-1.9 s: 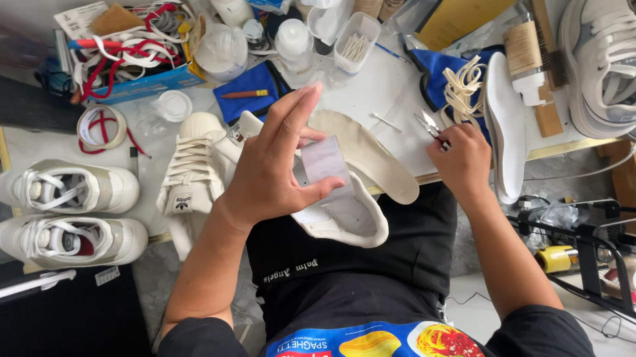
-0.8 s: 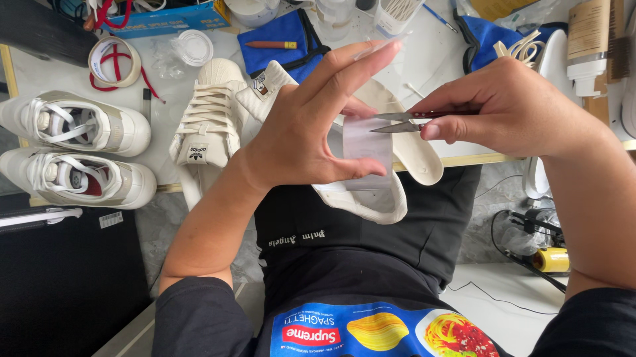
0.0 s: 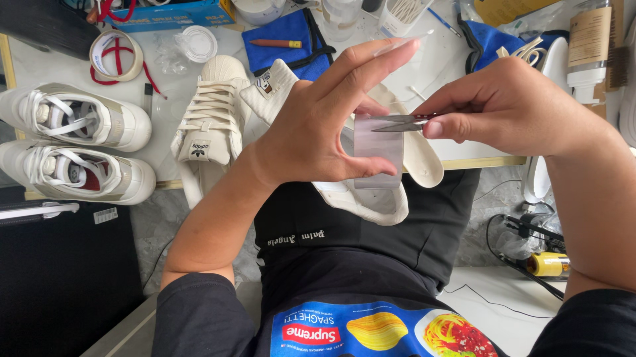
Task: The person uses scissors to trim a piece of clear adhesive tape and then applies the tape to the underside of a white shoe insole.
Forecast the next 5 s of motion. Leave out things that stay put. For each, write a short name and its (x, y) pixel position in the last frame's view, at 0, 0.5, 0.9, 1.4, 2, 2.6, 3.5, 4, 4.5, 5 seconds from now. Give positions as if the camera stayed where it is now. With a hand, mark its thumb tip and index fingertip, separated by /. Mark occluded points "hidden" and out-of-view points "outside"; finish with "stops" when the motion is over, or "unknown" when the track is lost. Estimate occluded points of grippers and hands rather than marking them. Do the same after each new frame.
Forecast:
roll of clear tape with red and white core: (379, 150) (380, 147) (382, 148) (353, 184) (356, 179) (466, 49) (450, 46) stops
red-handled thread snips: (419, 122) (417, 118) (426, 118) (423, 118) (383, 186) (483, 70) (459, 80) (469, 85) stops
piece of clear adhesive tape: hidden hidden hidden (401, 52) (282, 60) (311, 84) (316, 81) (376, 112) (397, 138) (409, 123)
left hand: (394, 176)/(397, 55) (397, 175)/(397, 55) (396, 175)/(397, 53) (389, 160)/(389, 38) (338, 134)/(275, 58) (337, 172)/(300, 79) (345, 168)/(309, 80) (357, 197)/(359, 100) (405, 184)/(397, 104) (411, 138)/(368, 54)
right hand: (432, 130)/(421, 117) (432, 126)/(423, 115) (440, 125)/(431, 112) (437, 126)/(429, 113) (369, 193)/(390, 197) (461, 69)/(477, 84) (452, 91)/(470, 74) (429, 137)/(431, 110) (412, 151)/(411, 138) (432, 144)/(430, 127)

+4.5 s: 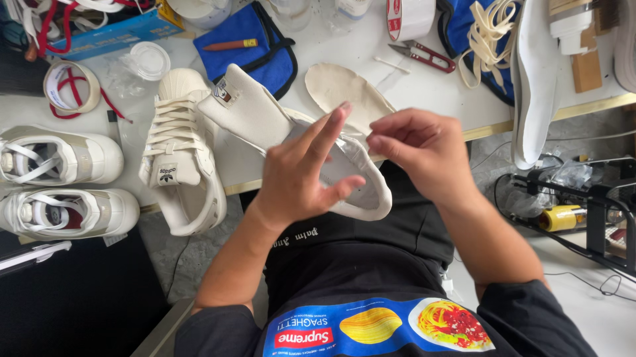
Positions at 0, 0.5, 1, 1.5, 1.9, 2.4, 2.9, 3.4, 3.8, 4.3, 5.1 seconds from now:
off-white shoe insole: (358, 104) (358, 104) (358, 104) (358, 104) (358, 104) (358, 104) (372, 127) (376, 121) (396, 103) (399, 89) (417, 112)
piece of clear adhesive tape: (355, 132) (359, 119) (379, 144) (380, 150) (392, 150) (402, 148) (474, 140) (428, 149) (461, 151) (401, 197) (462, 121)
left hand: (369, 180)/(339, 103) (359, 138)/(296, 57) (365, 126)/(275, 72) (368, 132)/(364, 105) (378, 149)/(373, 128) (388, 146)/(380, 123) (362, 93)/(379, 78) (349, 97)/(357, 85) (374, 60)/(395, 3) (362, 125)/(347, 94) (401, 117)/(385, 114)
right hand: (376, 140)/(374, 126) (390, 134)/(385, 116) (402, 156)/(406, 141) (410, 150)/(402, 133) (402, 158)/(407, 132) (417, 156)/(417, 147) (488, 139)/(492, 131) (442, 149)/(441, 147) (478, 151)/(485, 145) (415, 192)/(422, 186) (462, 130)/(464, 133)

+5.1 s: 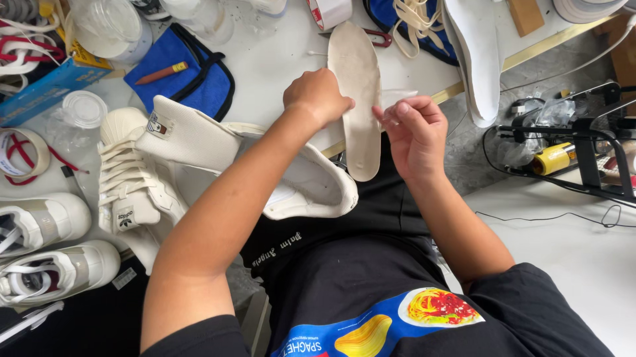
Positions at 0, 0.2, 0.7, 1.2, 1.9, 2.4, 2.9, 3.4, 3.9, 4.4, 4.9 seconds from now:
off-white shoe insole: (360, 97) (364, 91) (292, 110) (250, 207) (246, 214) (240, 207) (236, 199) (241, 192) (212, 196) (241, 204) (238, 205)
piece of clear adhesive tape: (399, 97) (405, 105) (358, 193) (313, 210) (302, 203) (292, 209) (301, 210) (306, 206) (328, 225) (288, 288) (294, 239)
left hand: (345, 105)/(331, 106) (347, 97)/(339, 104) (300, 145)/(290, 129) (294, 209)/(296, 184) (277, 210)/(298, 182) (270, 210)/(276, 191) (262, 207)/(269, 180) (261, 197)/(268, 171) (230, 202)/(221, 175) (259, 204)/(270, 190) (266, 206)/(280, 185)
right hand: (401, 106)/(404, 109) (406, 111)/(408, 116) (368, 177)/(375, 167) (323, 192)/(334, 181) (310, 194)/(324, 177) (312, 206)/(320, 194) (328, 219)/(333, 210) (330, 216)/(335, 211) (343, 209)/(351, 198) (297, 288)/(304, 273) (310, 223)/(326, 211)

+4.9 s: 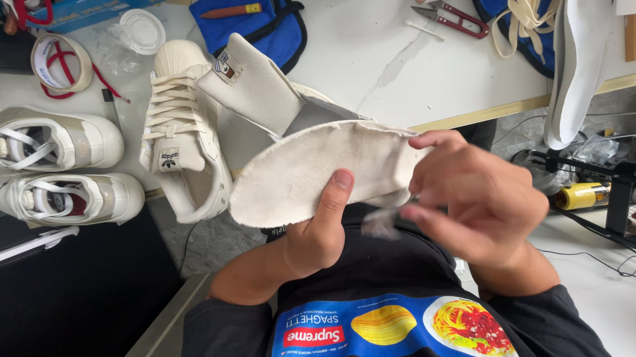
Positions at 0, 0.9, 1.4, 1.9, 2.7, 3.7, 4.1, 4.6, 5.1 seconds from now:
off-white shoe insole: (328, 169) (331, 171) (323, 171) (311, 147) (311, 155) (327, 165) (328, 165) (308, 134) (298, 125)
piece of clear adhesive tape: (384, 221) (397, 158) (398, 162) (380, 172) (384, 156) (412, 132) (403, 134) (386, 129) (373, 134)
left hand: (343, 177)/(359, 158) (350, 180)/(366, 159) (347, 172)/(357, 150) (332, 157)/(336, 144) (330, 167)/(337, 148) (338, 174)/(349, 153) (345, 185)/(355, 151) (341, 141)/(334, 120) (354, 135)/(339, 117)
right hand: (405, 208)/(432, 201) (378, 167)/(419, 157) (378, 166)/(421, 156) (387, 178)/(404, 171) (387, 163)/(421, 159) (386, 144)/(427, 122) (385, 153)/(429, 124) (381, 145)/(405, 118) (365, 145)/(389, 127)

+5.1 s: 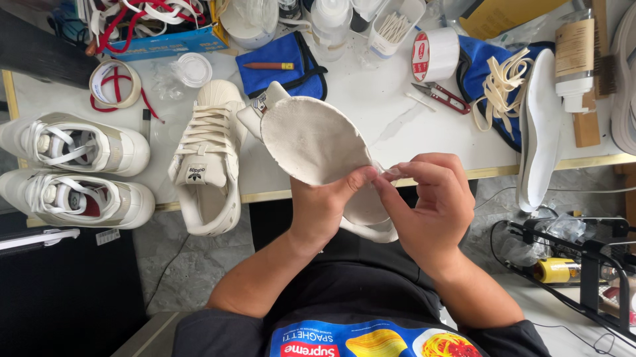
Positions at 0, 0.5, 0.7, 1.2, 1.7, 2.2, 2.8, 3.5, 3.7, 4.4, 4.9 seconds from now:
off-white shoe insole: (326, 157) (324, 161) (325, 151) (331, 147) (351, 165) (376, 186) (331, 153) (363, 183) (366, 184) (324, 139) (337, 143)
piece of clear adhesive tape: (387, 172) (392, 165) (388, 158) (401, 161) (405, 170) (425, 161) (431, 184) (408, 207) (411, 209) (458, 155) (372, 231)
left hand: (371, 170)/(360, 155) (366, 168)/(354, 155) (362, 164)/(353, 147) (339, 165)/(349, 176) (355, 175)/(356, 181) (356, 186)/(364, 151) (347, 173)/(348, 186) (363, 188)/(364, 163) (367, 189)/(367, 165) (342, 160)/(342, 168) (352, 158)/(355, 165)
right hand: (378, 180)/(401, 166) (388, 173)/(403, 148) (386, 171)/(418, 125) (409, 168)/(433, 133) (431, 166)/(446, 128) (444, 158)/(456, 127) (463, 161)/(459, 133) (404, 179)/(404, 170) (409, 177)/(410, 171) (428, 144)/(445, 101) (377, 219)/(368, 176)

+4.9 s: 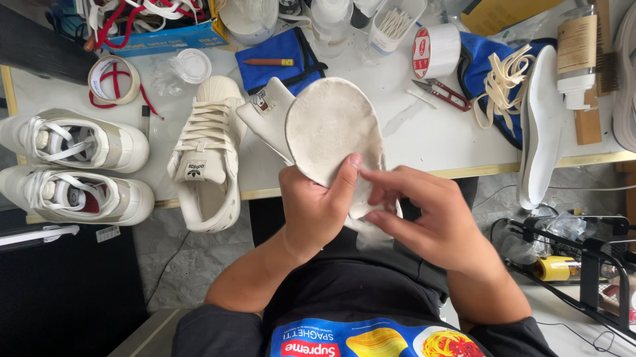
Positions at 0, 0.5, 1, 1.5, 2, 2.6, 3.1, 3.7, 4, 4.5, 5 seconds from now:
off-white shoe insole: (336, 142) (316, 149) (318, 153) (305, 148) (300, 163) (302, 149) (307, 150) (295, 168) (308, 180) (295, 147) (301, 172)
piece of clear adhesive tape: (372, 230) (384, 219) (394, 217) (402, 200) (383, 189) (384, 192) (388, 213) (387, 188) (394, 168) (388, 171) (381, 190)
left hand: (352, 157)/(355, 164) (353, 172)/(345, 150) (361, 168)/(344, 148) (332, 159)/(330, 153) (340, 179)/(335, 159) (338, 171)/(330, 149) (324, 162)/(321, 134) (341, 184)/(333, 165) (350, 191)/(353, 170) (318, 168)/(313, 137) (335, 180)/(333, 162)
right hand: (376, 219)/(368, 175) (377, 201)/(375, 159) (400, 206)/(399, 162) (399, 203)/(425, 163) (380, 184)/(412, 151) (383, 191)/(423, 166) (388, 210)/(428, 204) (384, 188)/(419, 151) (384, 179)/(436, 124) (394, 179)/(408, 158) (409, 164)/(429, 142)

